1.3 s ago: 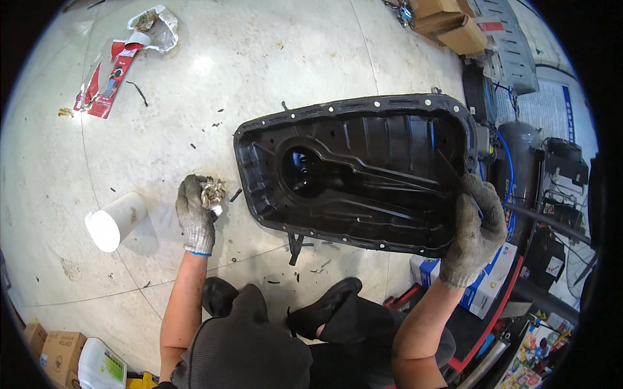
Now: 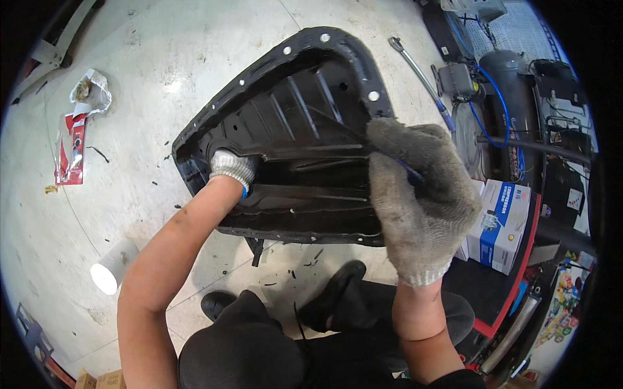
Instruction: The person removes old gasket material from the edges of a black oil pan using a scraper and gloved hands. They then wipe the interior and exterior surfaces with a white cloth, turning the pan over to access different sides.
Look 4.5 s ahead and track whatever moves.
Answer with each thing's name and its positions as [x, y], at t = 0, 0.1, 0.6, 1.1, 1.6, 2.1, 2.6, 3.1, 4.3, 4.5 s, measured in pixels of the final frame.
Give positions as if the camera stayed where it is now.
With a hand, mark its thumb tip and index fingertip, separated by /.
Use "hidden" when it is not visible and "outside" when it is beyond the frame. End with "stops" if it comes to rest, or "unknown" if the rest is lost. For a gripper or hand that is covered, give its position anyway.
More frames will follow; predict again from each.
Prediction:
black oil pan: [292, 156] [296, 154] [263, 163] [257, 165] [223, 181] [274, 158] [286, 129] stops
soiled white cloth: hidden hidden hidden hidden hidden [174, 201] [184, 222] [168, 198] [249, 134] [241, 137]
metal scraper with blue handle: [365, 142] [364, 138] [334, 145] [333, 149] [303, 148] [370, 109] [393, 71] [399, 73] [386, 86] [380, 93]
left hand: [252, 147]/[249, 130] [249, 157]/[247, 142] [251, 156]/[252, 142] [254, 146]/[252, 130] [248, 142]/[246, 136] [178, 210]/[167, 196] [181, 232]/[174, 226] [167, 209]/[152, 193] [245, 132]/[247, 138] [244, 149]/[236, 130]
right hand: [375, 161]/[379, 132] [369, 160]/[373, 132] [347, 166]/[344, 133] [348, 166]/[347, 134] [316, 168]/[315, 137] [392, 132]/[394, 108] [412, 83]/[411, 71] [418, 89]/[417, 76] [404, 99]/[403, 87] [399, 105]/[399, 92]

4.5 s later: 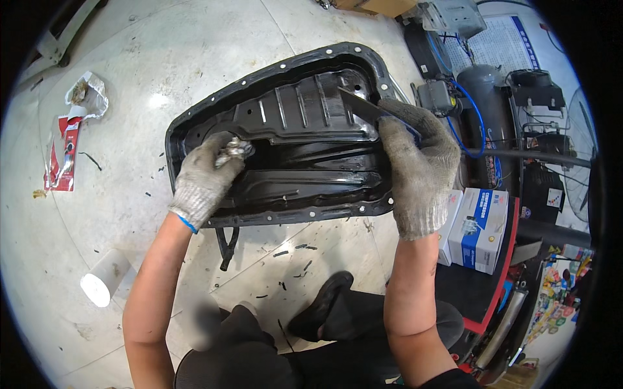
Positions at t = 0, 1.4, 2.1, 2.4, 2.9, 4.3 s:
black oil pan: [287, 144] [289, 122] [318, 138] [307, 135] [295, 142] [299, 156]
soiled white cloth: [235, 151] [342, 162] [265, 173] [274, 178] [283, 168] [329, 171]
metal scraper with blue handle: [370, 110] [363, 100] [384, 122] [375, 133] [349, 157] hidden
left hand: [238, 162]/[229, 144] [302, 167]/[324, 138] [246, 191]/[248, 158] [264, 204]/[260, 174] [267, 192]/[267, 167] [318, 175]/[312, 162]
right hand: [387, 120]/[385, 109] [382, 114]/[376, 103] [397, 134]/[390, 128] [384, 142]/[376, 139] [357, 163]/[349, 161] [348, 199]/[343, 189]

